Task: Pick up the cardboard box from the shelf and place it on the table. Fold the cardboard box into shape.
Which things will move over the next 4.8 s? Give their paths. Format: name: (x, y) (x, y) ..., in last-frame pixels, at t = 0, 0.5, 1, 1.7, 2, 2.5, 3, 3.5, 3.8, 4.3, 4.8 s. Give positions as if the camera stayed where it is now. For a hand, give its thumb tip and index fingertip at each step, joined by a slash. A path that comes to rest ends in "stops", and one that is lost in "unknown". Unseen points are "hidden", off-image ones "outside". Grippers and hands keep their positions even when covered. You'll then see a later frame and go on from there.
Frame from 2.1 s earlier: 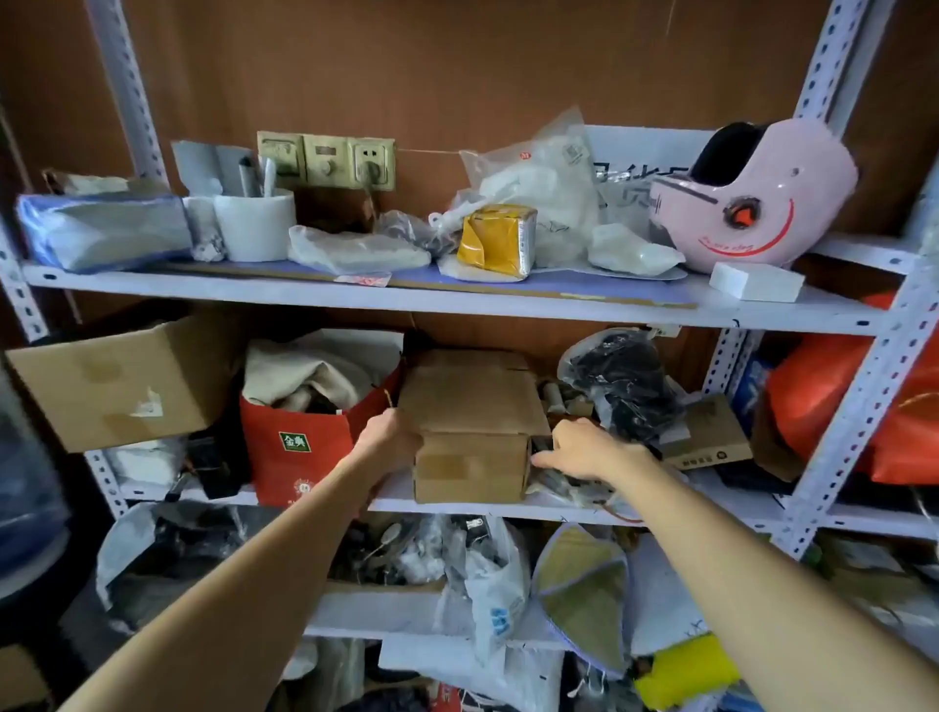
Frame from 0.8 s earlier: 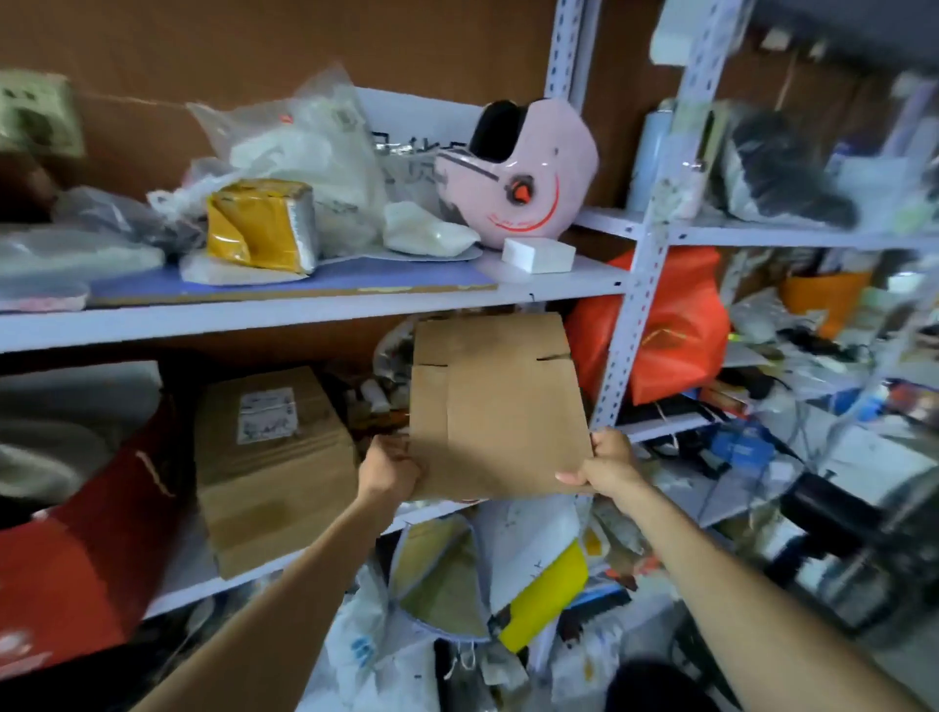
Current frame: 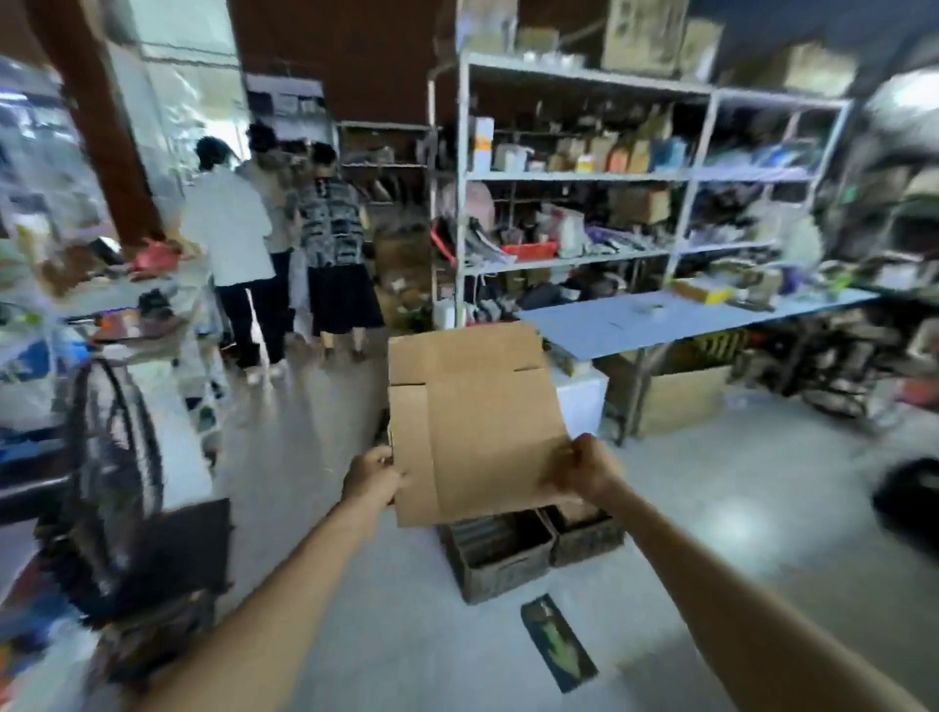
small brown cardboard box: (477, 426) (727, 396) (750, 329) (766, 296) (745, 291) (693, 265) (651, 255) (628, 250) (630, 259) stops
left hand: (408, 483)/(411, 465) (647, 426)/(643, 413) (692, 353)/(692, 344) (724, 322)/(719, 315) (710, 313)/(704, 309) (666, 287)/(664, 283) (639, 277)/(633, 280) (626, 267)/(623, 268) (614, 273)/(612, 274) (611, 270)/(607, 269) (618, 268)/(609, 265)
right hand: (557, 472)/(568, 460) (803, 475)/(807, 463) (802, 386)/(809, 379) (801, 332)/(806, 325) (774, 319)/(777, 313) (717, 282)/(719, 275) (671, 269)/(670, 266) (644, 273)/(641, 271) (638, 262)/(643, 259) (638, 263)/(642, 262) (642, 258)/(636, 255)

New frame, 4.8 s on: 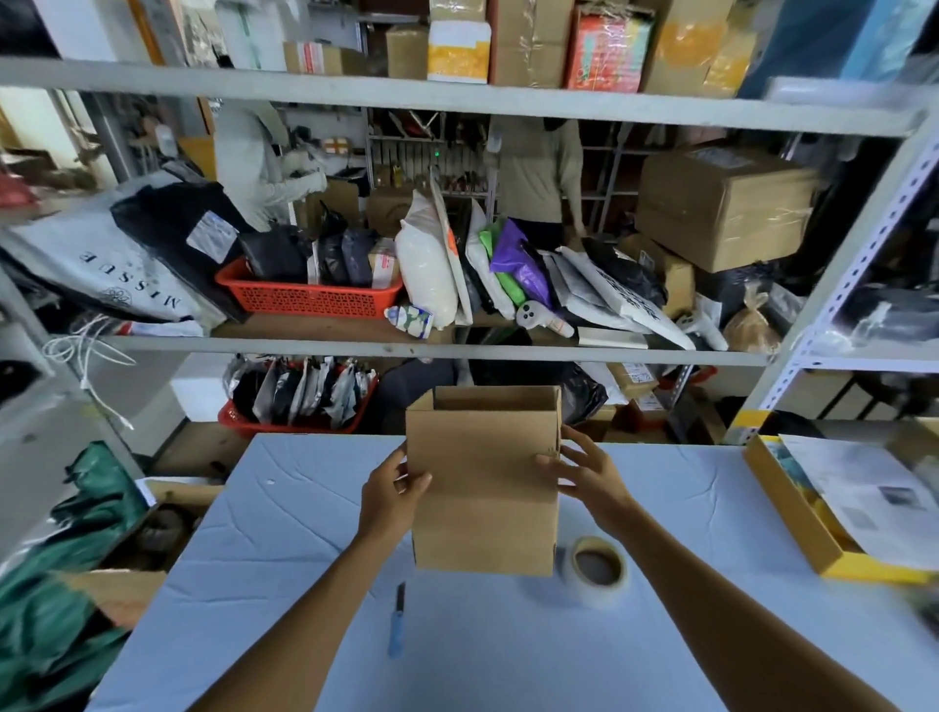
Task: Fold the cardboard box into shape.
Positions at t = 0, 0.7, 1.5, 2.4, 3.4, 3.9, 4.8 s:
small brown cardboard box: (484, 482) (496, 507) (492, 548) (497, 553) (499, 543) stops
left hand: (429, 474)/(416, 443) (443, 490)/(441, 478) (440, 545)/(411, 510) (452, 539)/(448, 517) (455, 524)/(448, 513) (455, 525)/(448, 514) (450, 518)/(450, 492)
right hand: (536, 462)/(548, 425) (559, 508)/(544, 487) (540, 532)/(543, 524) (538, 525)/(547, 520) (551, 526)/(551, 512) (546, 527)/(550, 513) (596, 601)/(595, 582)

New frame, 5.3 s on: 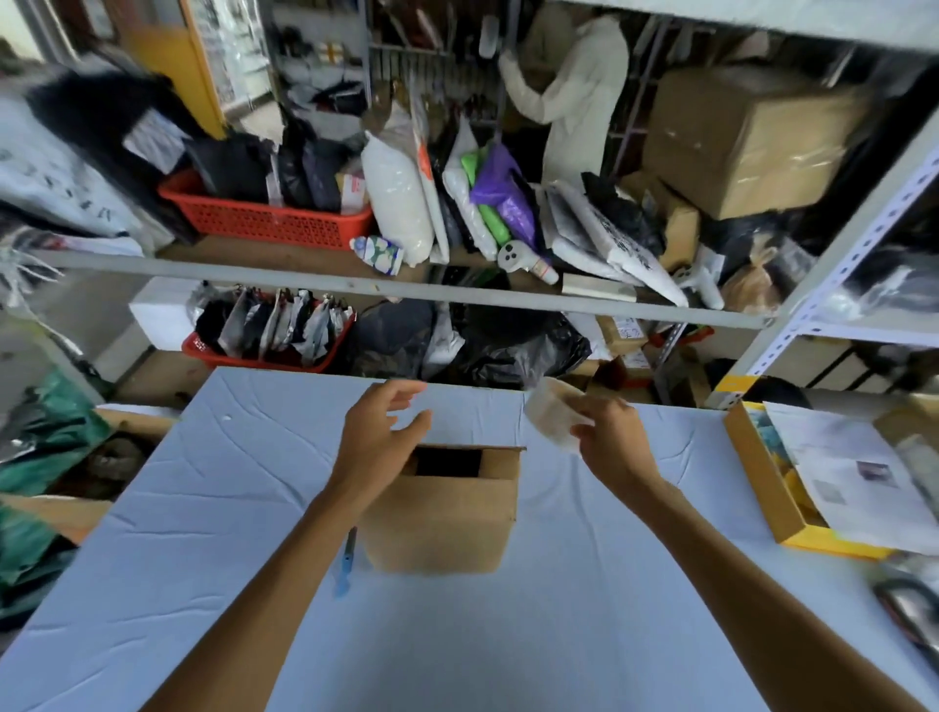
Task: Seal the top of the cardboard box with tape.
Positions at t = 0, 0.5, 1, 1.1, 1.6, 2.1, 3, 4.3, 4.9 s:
roll of clear tape: (558, 414) (478, 411) (478, 423) (483, 422) (502, 426) (493, 424) (557, 430) (565, 449) (557, 488)
left hand: (429, 410)/(428, 383) (444, 370)/(456, 347) (411, 366)/(417, 375) (408, 370)/(414, 378) (418, 382)/(438, 388) (434, 403)/(443, 398) (383, 383)/(386, 387) (375, 411)/(377, 412) (367, 464)/(358, 460)
right hand: (588, 428)/(571, 402) (536, 420)/(503, 395) (523, 433)/(499, 419) (528, 433)/(508, 428) (544, 387)/(519, 358) (532, 449)/(514, 396) (534, 432)/(573, 436) (534, 446)/(563, 435) (520, 476)/(531, 451)

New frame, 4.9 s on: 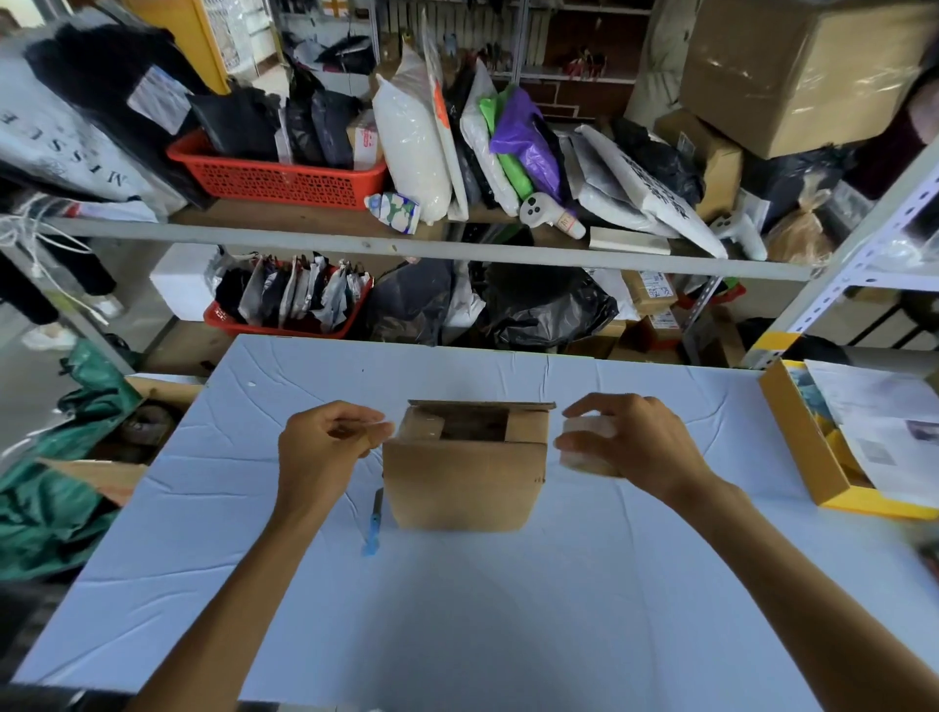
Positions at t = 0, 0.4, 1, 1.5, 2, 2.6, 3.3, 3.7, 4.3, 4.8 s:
small brown cardboard box: (467, 468) (467, 468) (466, 463) (478, 460) (475, 458) (479, 455) (482, 456) stops
roll of clear tape: (593, 445) (580, 450) (569, 447) (583, 447) (582, 447) (590, 448) stops
left hand: (392, 422)/(382, 418) (388, 433)/(379, 437) (399, 445)/(385, 435) (418, 446)/(403, 420) (411, 419)/(404, 412) (416, 413)/(408, 422) (423, 415)/(414, 426) (427, 420)/(414, 412) (415, 425)/(409, 415) (406, 434)/(408, 429)
right hand: (552, 433)/(563, 407) (533, 438)/(549, 409) (532, 434)/(537, 426) (542, 438)/(540, 381) (538, 435)/(537, 414) (537, 438)/(537, 420) (540, 426)/(557, 418) stops

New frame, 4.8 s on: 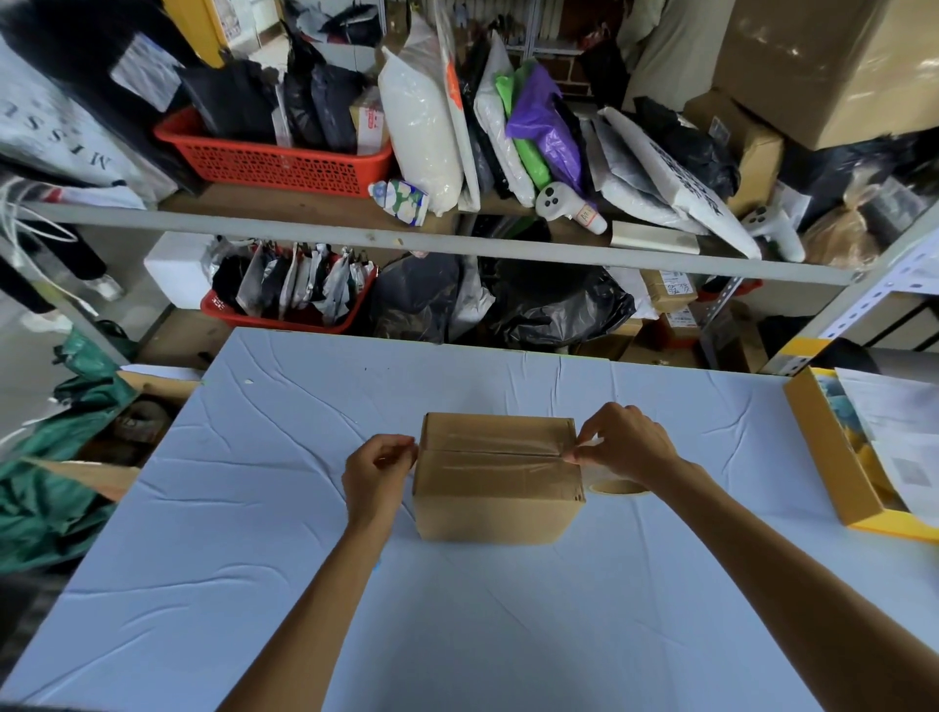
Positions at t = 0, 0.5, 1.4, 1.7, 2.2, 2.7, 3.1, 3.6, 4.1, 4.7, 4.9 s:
small brown cardboard box: (497, 477) (487, 469) (483, 467) (478, 457) (478, 453) (472, 436) stops
roll of clear tape: (615, 473) (607, 481) (606, 479) (602, 488) (591, 511) (578, 539) (591, 560) (612, 574) (603, 586) (597, 579) (597, 577)
left hand: (411, 450)/(413, 445) (441, 422)/(419, 436) (533, 505)/(540, 444) (500, 477)/(532, 438) (541, 504)/(527, 450) (503, 472)/(521, 426) (500, 470)/(519, 422) (504, 470)/(520, 422) (504, 470)/(519, 421) (373, 533)/(359, 520) (387, 541)/(364, 534)
right hand: (559, 449)/(572, 438) (556, 448)/(570, 440) (578, 460)/(585, 462) (561, 473)/(593, 471) (571, 487)/(573, 459) (568, 506)/(547, 487) (559, 515)/(552, 519) (564, 535)/(572, 536) (568, 543)/(563, 540) stops

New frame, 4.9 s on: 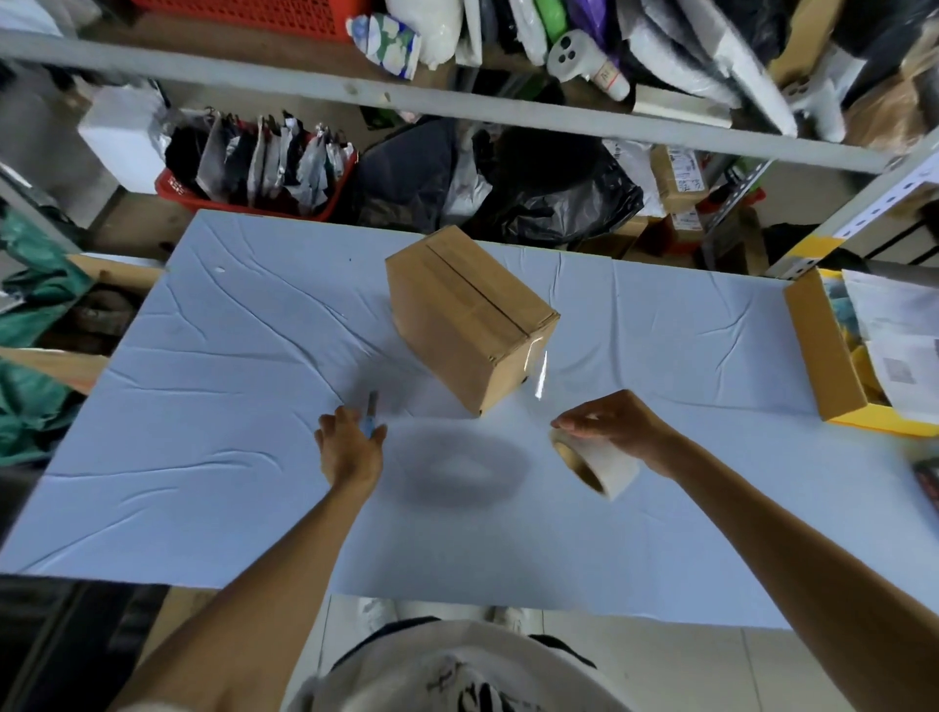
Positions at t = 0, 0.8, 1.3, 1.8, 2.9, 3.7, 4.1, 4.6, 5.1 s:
small brown cardboard box: (469, 319) (469, 319) (471, 320) (472, 318) (475, 311) (485, 313) (477, 309) stops
roll of clear tape: (594, 458) (611, 450) (614, 461) (619, 462) (632, 459) (643, 446) (634, 446) (611, 446) (665, 469)
small blue-handled knife: (368, 415) (465, 376) (542, 358) (551, 361) hidden (583, 366) (564, 374) (546, 380) (546, 374)
left hand: (380, 429)/(356, 423) (459, 381)/(464, 397) (531, 353)/(518, 365) (544, 353)/(524, 360) (530, 367)/(520, 382) (567, 364)/(565, 367) (542, 368)/(542, 381) (521, 357)/(511, 352) (521, 364)/(505, 374)
right hand: (563, 426)/(559, 421) (574, 411)/(571, 412) (576, 413)/(577, 428) (576, 407)/(574, 422) (582, 418)/(582, 428) (591, 409)/(592, 417) (584, 405)/(582, 414) (567, 399)/(565, 409) (609, 440)/(608, 445)

